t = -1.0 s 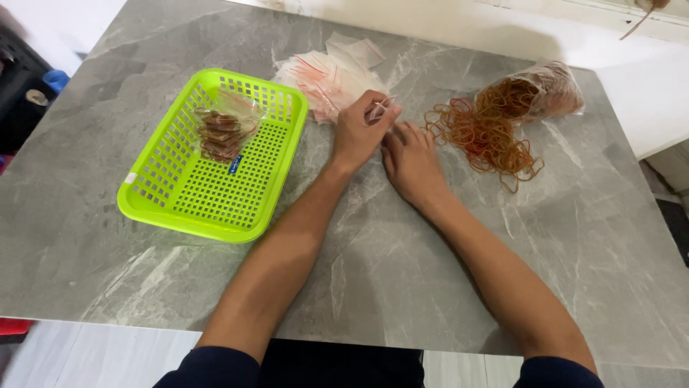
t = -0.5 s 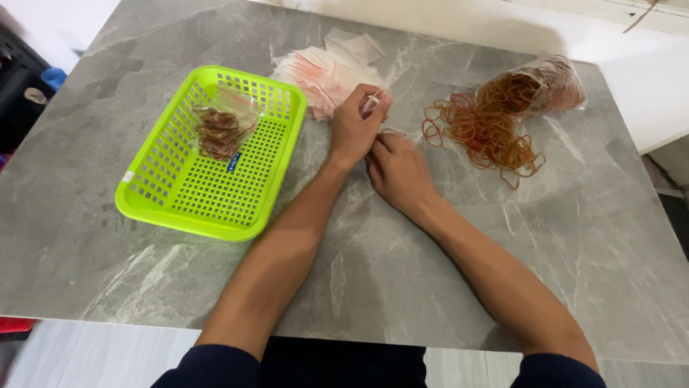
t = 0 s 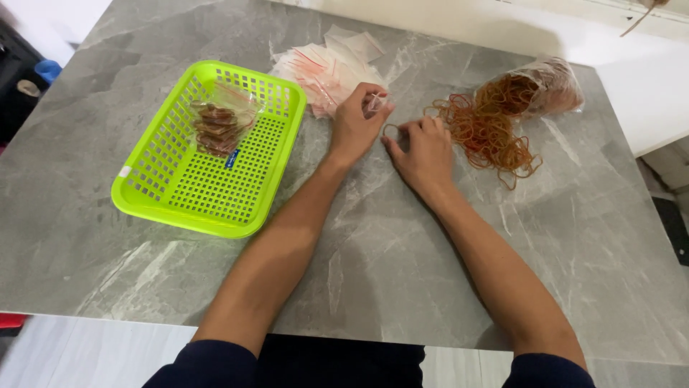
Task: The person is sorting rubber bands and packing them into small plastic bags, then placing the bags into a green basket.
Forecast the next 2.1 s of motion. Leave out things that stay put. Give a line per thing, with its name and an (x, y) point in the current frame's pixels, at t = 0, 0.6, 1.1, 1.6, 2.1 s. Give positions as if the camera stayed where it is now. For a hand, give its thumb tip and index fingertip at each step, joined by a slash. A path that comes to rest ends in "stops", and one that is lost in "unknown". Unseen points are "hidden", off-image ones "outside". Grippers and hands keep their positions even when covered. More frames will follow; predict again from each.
small clear zip bag: (374, 103) (379, 108) (392, 132) (397, 139) (391, 130)
brown rubber band: (392, 133) (403, 123) hidden hidden hidden
left hand: (391, 107)/(384, 95) (396, 111)/(389, 102) (392, 134)/(397, 118) (392, 140)/(404, 124) (389, 136)/(393, 123)
right hand: (385, 141)/(401, 133) (407, 124)/(410, 128) (397, 128)/(394, 128) (393, 159)/(393, 154) (394, 145)/(390, 139)

